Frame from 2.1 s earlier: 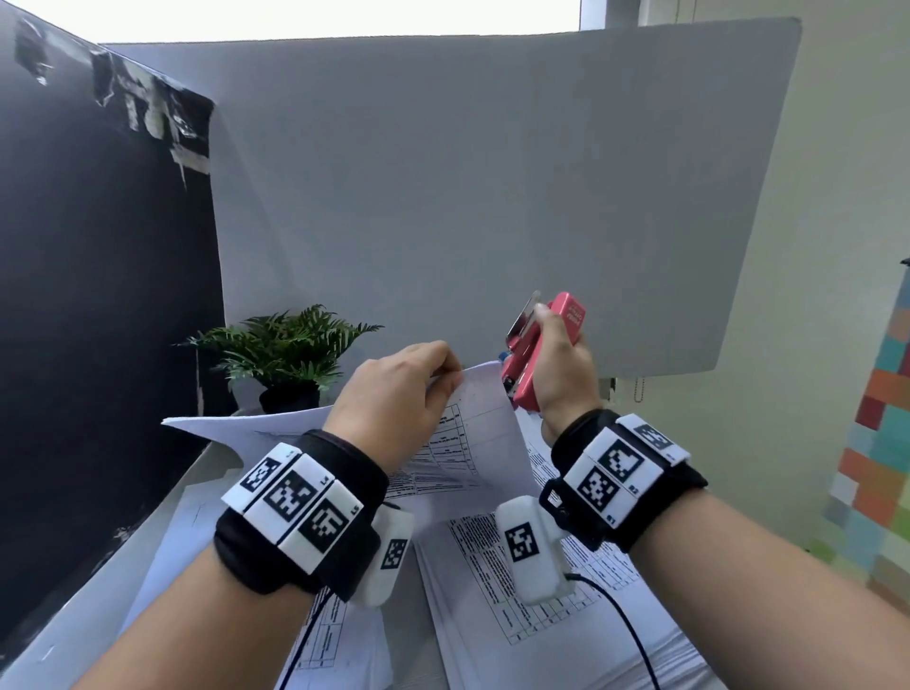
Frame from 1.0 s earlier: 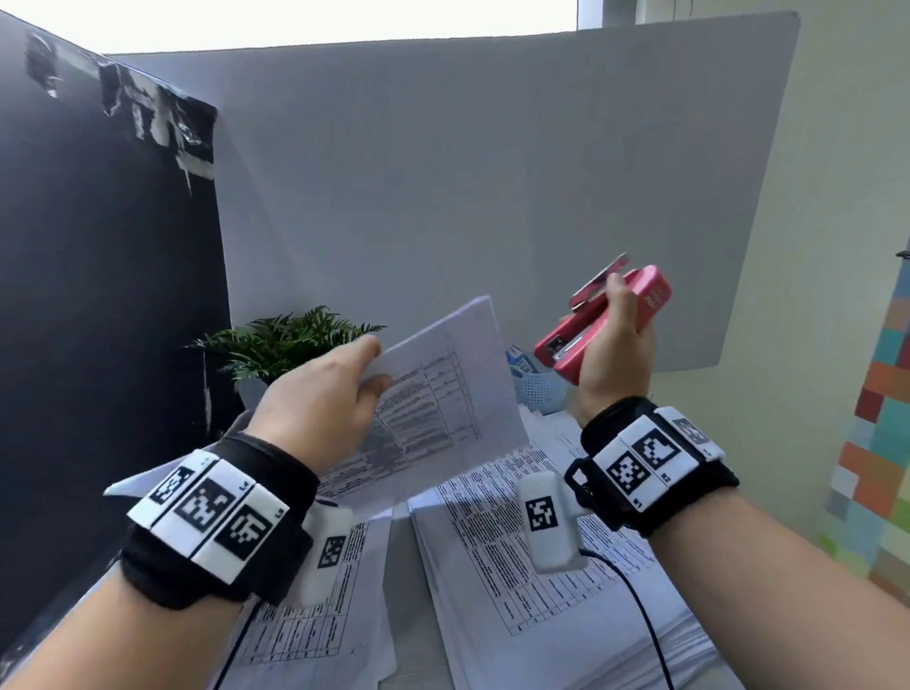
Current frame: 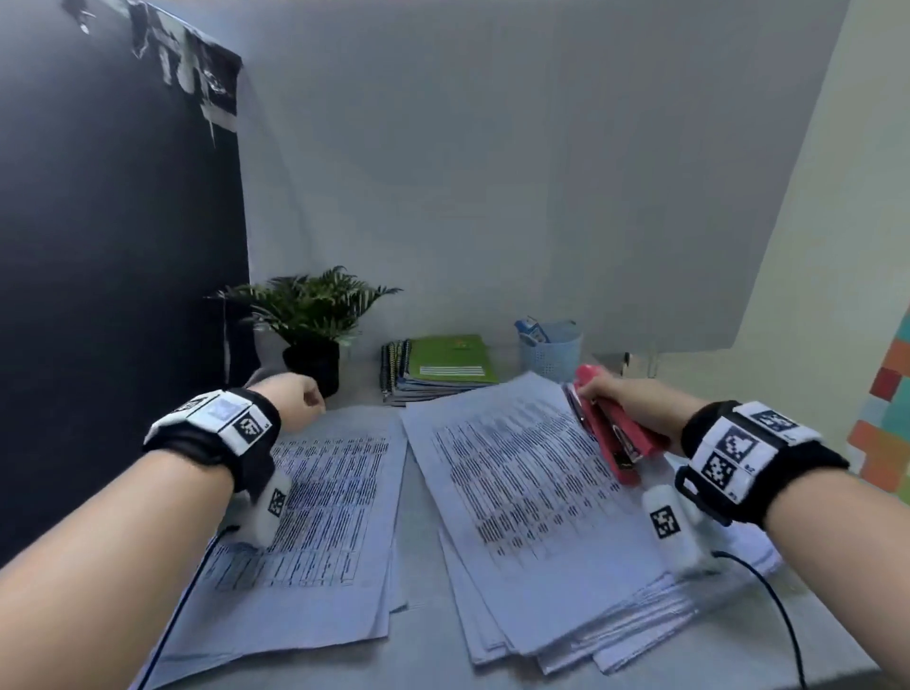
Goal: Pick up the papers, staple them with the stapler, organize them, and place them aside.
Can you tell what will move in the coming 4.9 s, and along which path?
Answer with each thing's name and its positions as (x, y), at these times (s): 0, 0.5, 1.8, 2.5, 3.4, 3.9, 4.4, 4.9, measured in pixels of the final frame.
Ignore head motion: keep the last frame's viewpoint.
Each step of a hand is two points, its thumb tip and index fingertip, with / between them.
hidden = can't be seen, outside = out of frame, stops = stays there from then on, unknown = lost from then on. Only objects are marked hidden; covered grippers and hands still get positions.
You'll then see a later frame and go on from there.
red stapler: (611, 424) (609, 452) (608, 455) (604, 452) (571, 376) (625, 352) (553, 404) (513, 436)
set of printed papers: (301, 519) (301, 519) (301, 519) (313, 510) (470, 368) (576, 452) (498, 498) (529, 557)
left hand: (321, 406)/(321, 410) (304, 418)/(311, 396) (323, 430)/(279, 418) (303, 414)/(276, 409) (376, 175)/(362, 186) (419, 346)/(410, 357) (365, 486)/(355, 437) (373, 518)/(379, 448)
right hand: (576, 391)/(581, 415) (570, 426)/(588, 448) (563, 430)/(588, 454) (562, 424)/(592, 448) (549, 324)/(544, 349) (580, 309)/(594, 347) (507, 390)/(533, 400) (491, 431)/(508, 418)

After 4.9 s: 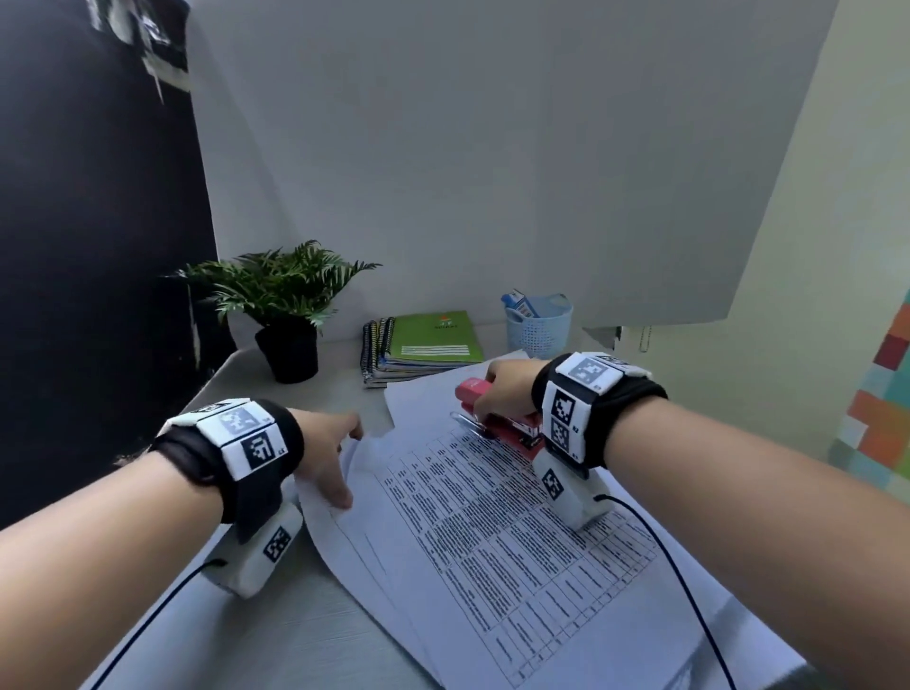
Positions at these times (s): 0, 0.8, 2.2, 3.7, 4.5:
red stapler: (498, 417) (453, 429) (452, 434) (430, 456) (537, 436)
set of printed papers: (512, 548) (488, 551) (488, 551) (488, 551) (503, 531)
left hand: (350, 507)/(356, 433) (406, 478)/(422, 435) (368, 498)/(389, 464) (372, 495)/(391, 469) (373, 489)/(356, 435)
right hand: (474, 412)/(492, 398) (451, 436)/(452, 404) (443, 434)/(449, 406) (406, 431)/(419, 416) (525, 431)/(535, 421)

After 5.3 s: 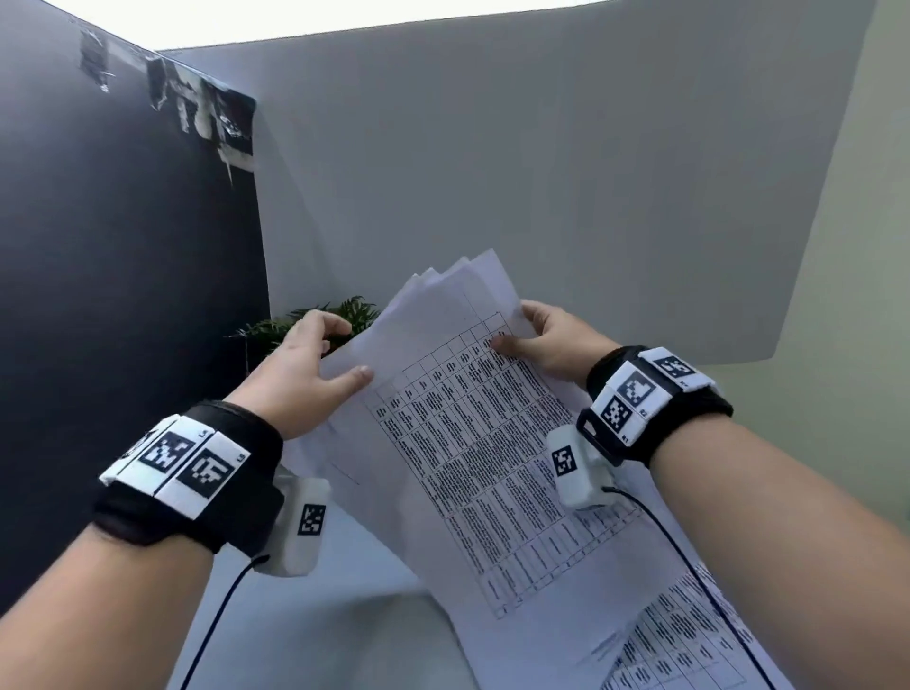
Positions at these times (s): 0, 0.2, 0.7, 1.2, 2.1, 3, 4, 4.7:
set of printed papers: (483, 455) (470, 429) (463, 401) (465, 417) (458, 448) hidden hidden (482, 433)
left hand: (373, 363)/(354, 330) (388, 327)/(385, 330) (395, 344)/(403, 342) (410, 350)/(416, 356) (416, 360)/(410, 381) unknown
right hand: (480, 339)/(485, 322) (462, 325)/(467, 310) (421, 337)/(427, 348) (424, 358)/(428, 363) (421, 338)/(420, 341) unknown

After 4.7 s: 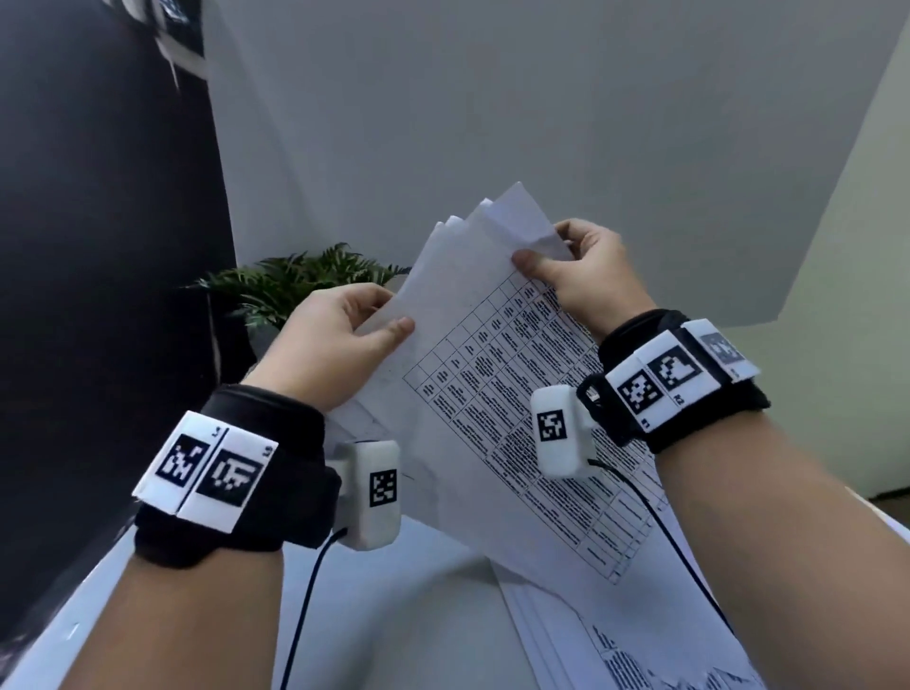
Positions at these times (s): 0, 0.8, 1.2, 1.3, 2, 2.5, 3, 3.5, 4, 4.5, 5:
set of printed papers: (519, 405) (534, 376) (528, 381) (527, 382) hidden hidden hidden hidden (499, 338) (479, 259) (449, 309)
left hand: (415, 315)/(418, 311) (420, 287)/(431, 283) (428, 293)/(441, 285) (429, 294)/(441, 286) unknown
right hand: (509, 254)/(526, 242) (438, 314)/(441, 320) stops

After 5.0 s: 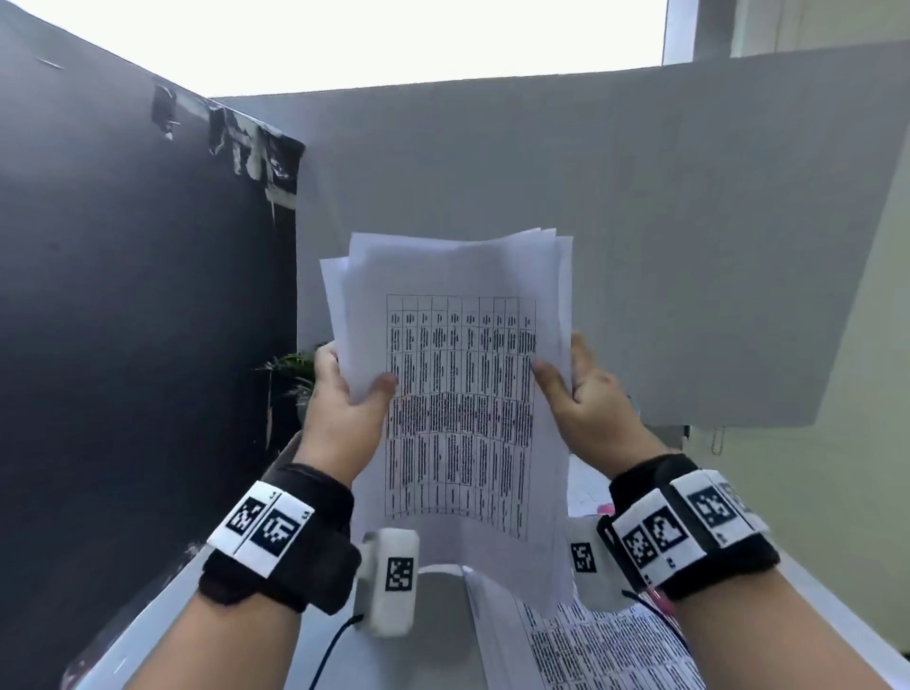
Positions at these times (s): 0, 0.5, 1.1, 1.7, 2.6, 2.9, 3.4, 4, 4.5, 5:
red stapler: (660, 599) (660, 599) (660, 599) (660, 599) (660, 599) (660, 599) (660, 599) (660, 599) (660, 599) (642, 559)
set of printed papers: (458, 410) (437, 376) (467, 420) (465, 470) (470, 466) (489, 468) (497, 425) (504, 437) (500, 436) (458, 408)
left hand: (392, 369)/(360, 343) (364, 321)/(357, 312) (325, 371)/(207, 351) (333, 435)/(334, 443) (347, 470)/(303, 409) (438, 366)/(402, 289) (404, 348)/(411, 346) (406, 382)/(406, 367) (413, 387)/(410, 391) (371, 355)/(368, 355)
right hand: (534, 362)/(553, 330) (571, 388)/(639, 300) (593, 381)/(597, 367) (592, 423)/(593, 408) (600, 414)/(607, 411) (586, 376)/(592, 379) (582, 372)/(590, 346) (580, 398)/(588, 367) (585, 368)/(584, 370) (607, 543)/(635, 519)

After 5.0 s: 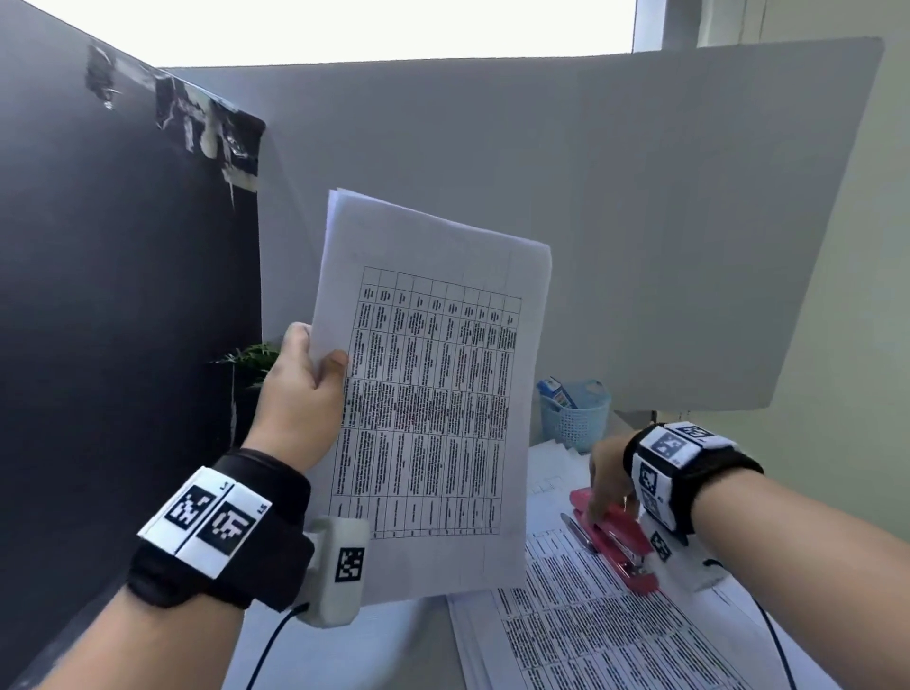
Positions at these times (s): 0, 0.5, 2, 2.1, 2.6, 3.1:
red stapler: (613, 541) (637, 393) hidden hidden hidden (715, 592)
set of printed papers: (431, 398) (443, 402) (471, 425) (468, 412) (504, 432) (628, 637)
left hand: (339, 345)/(336, 345) (349, 333)/(352, 329) (402, 339)/(409, 338) (370, 319)/(370, 319) (395, 364)/(391, 340) (368, 476)/(383, 467)
right hand: (579, 527)/(606, 502) (598, 356)/(612, 344) outside/(610, 30) outside (646, 331)/(589, 381) (612, 489)/(648, 548)

